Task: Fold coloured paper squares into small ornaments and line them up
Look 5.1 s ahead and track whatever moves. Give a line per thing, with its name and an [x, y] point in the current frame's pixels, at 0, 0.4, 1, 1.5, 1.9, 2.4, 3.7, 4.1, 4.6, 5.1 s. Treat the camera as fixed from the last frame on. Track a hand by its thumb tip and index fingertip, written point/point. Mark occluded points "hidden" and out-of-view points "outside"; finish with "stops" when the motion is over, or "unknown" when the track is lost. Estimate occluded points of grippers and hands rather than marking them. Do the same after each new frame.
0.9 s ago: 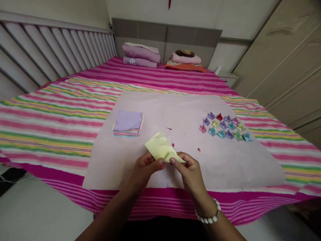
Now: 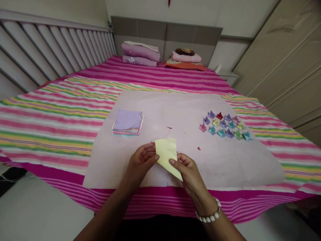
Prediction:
yellow origami paper: [167, 156] [164, 159] [168, 165] [167, 165] [166, 166] [166, 167] [166, 167] [166, 168] [167, 165] [168, 167]
left hand: [161, 155]/[157, 145] [161, 157]/[155, 156] [165, 163]/[163, 157] [163, 166]/[159, 159] [161, 163]/[157, 158] [160, 166]/[162, 159] [158, 160]/[157, 170] [159, 160]/[157, 171] [161, 158]/[158, 165] [162, 160]/[163, 160]
right hand: [170, 160]/[173, 162] [166, 162]/[168, 165] [168, 159]/[167, 158] [171, 157]/[172, 158] [172, 159]/[173, 156] [173, 162]/[171, 154] [170, 156]/[167, 159] [169, 156]/[167, 159] [165, 163]/[165, 158] [163, 162]/[166, 166]

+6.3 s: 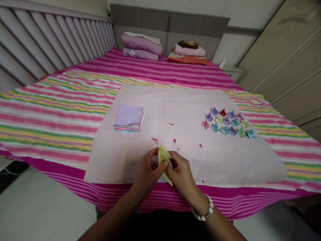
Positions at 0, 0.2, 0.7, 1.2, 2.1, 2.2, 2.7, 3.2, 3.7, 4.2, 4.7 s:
yellow origami paper: [165, 161] [164, 164] [166, 160] [165, 150] [164, 150] [163, 151] [166, 153] [164, 152] [164, 152] [164, 155] [164, 155]
left hand: [167, 162]/[161, 150] [160, 163]/[161, 153] [158, 157]/[160, 154] [161, 154]/[158, 154] [162, 160]/[157, 144] [163, 160]/[159, 151] [162, 161]/[162, 160] [162, 161]/[157, 145] [162, 162]/[162, 155] [157, 162]/[164, 159] [163, 162]/[165, 161]
right hand: [164, 162]/[161, 158] [166, 160]/[162, 155] [170, 159]/[168, 155] [164, 161]/[166, 162] [163, 161]/[165, 167] [163, 162]/[164, 167] [163, 163]/[165, 166] [162, 165]/[166, 169] [162, 165]/[165, 169] [164, 166]/[165, 168] [167, 161]/[168, 162]

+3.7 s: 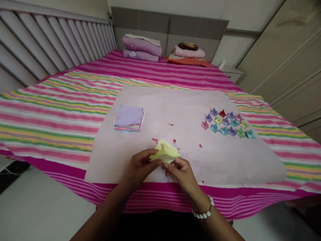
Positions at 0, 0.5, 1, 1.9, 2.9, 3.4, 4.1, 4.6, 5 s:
yellow origami paper: [165, 152] [165, 155] [164, 155] [166, 156] [161, 163] [162, 165] [161, 159] [165, 168] [167, 165]
left hand: [162, 162]/[163, 155] [158, 161]/[164, 159] [163, 162]/[165, 161] [163, 163]/[165, 155] [162, 157]/[164, 161] [162, 157]/[164, 157] [160, 156]/[152, 160] [164, 164]/[159, 167] [164, 164]/[162, 164]
right hand: [163, 164]/[165, 168] [164, 166]/[165, 168] [167, 160]/[168, 162] [170, 161]/[171, 159] [165, 162]/[167, 163] [163, 162]/[165, 165] [170, 159]/[169, 168] [167, 160]/[166, 165] [170, 157]/[169, 163]

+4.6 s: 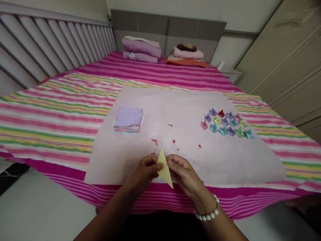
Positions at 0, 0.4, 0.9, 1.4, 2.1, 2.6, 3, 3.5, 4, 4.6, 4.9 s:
yellow origami paper: [165, 168] [166, 165] [168, 165] [170, 163] [166, 159] [167, 163] [168, 163] [163, 157] [162, 158] [163, 155] [165, 155]
left hand: [163, 165]/[159, 168] [164, 164]/[162, 164] [162, 164]/[157, 164] [164, 163]/[160, 162] [155, 163]/[168, 157] [160, 171]/[165, 168] [163, 170]/[165, 166] [162, 161]/[161, 155] [166, 157]/[165, 164] [163, 156]/[159, 146] [161, 158]/[156, 153]
right hand: [167, 160]/[165, 166] [169, 157]/[168, 163] [170, 158]/[168, 159] [167, 164]/[167, 159] [168, 163]/[164, 151] [168, 161]/[165, 156] [168, 162]/[165, 158] [167, 160]/[164, 156] [161, 165]/[163, 170] [162, 163]/[165, 172] [163, 161]/[164, 170]

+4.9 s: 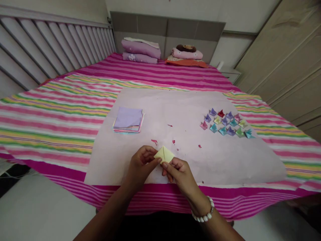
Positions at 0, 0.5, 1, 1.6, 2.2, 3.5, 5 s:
left hand: [161, 158]/[155, 154] [160, 158]/[153, 156] [164, 163]/[161, 159] [164, 164]/[164, 159] [163, 162]/[165, 161] [159, 154]/[162, 162] [161, 156]/[164, 160]
right hand: [163, 162]/[164, 171] [167, 162]/[168, 146] [167, 161]/[171, 159] [167, 162]/[166, 160] [171, 162]/[169, 161] [165, 158]/[167, 163] [169, 158]/[171, 159]

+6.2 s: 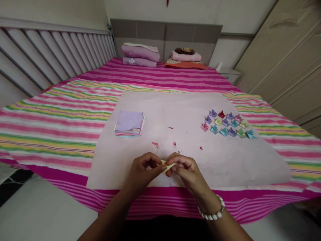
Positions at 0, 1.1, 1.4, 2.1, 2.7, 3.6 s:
yellow origami paper: [167, 166] [164, 164] [164, 162] [164, 157] [164, 160] [166, 153]
left hand: [165, 166]/[159, 166] [160, 157]/[160, 166] [159, 155]/[162, 161] [165, 161]/[165, 157] [163, 160]/[162, 159] [166, 157]/[160, 147]
right hand: [171, 167]/[169, 165] [167, 162]/[170, 164] [171, 158]/[170, 163] [170, 159]/[170, 163] [167, 160]/[165, 165] [168, 154]/[166, 154]

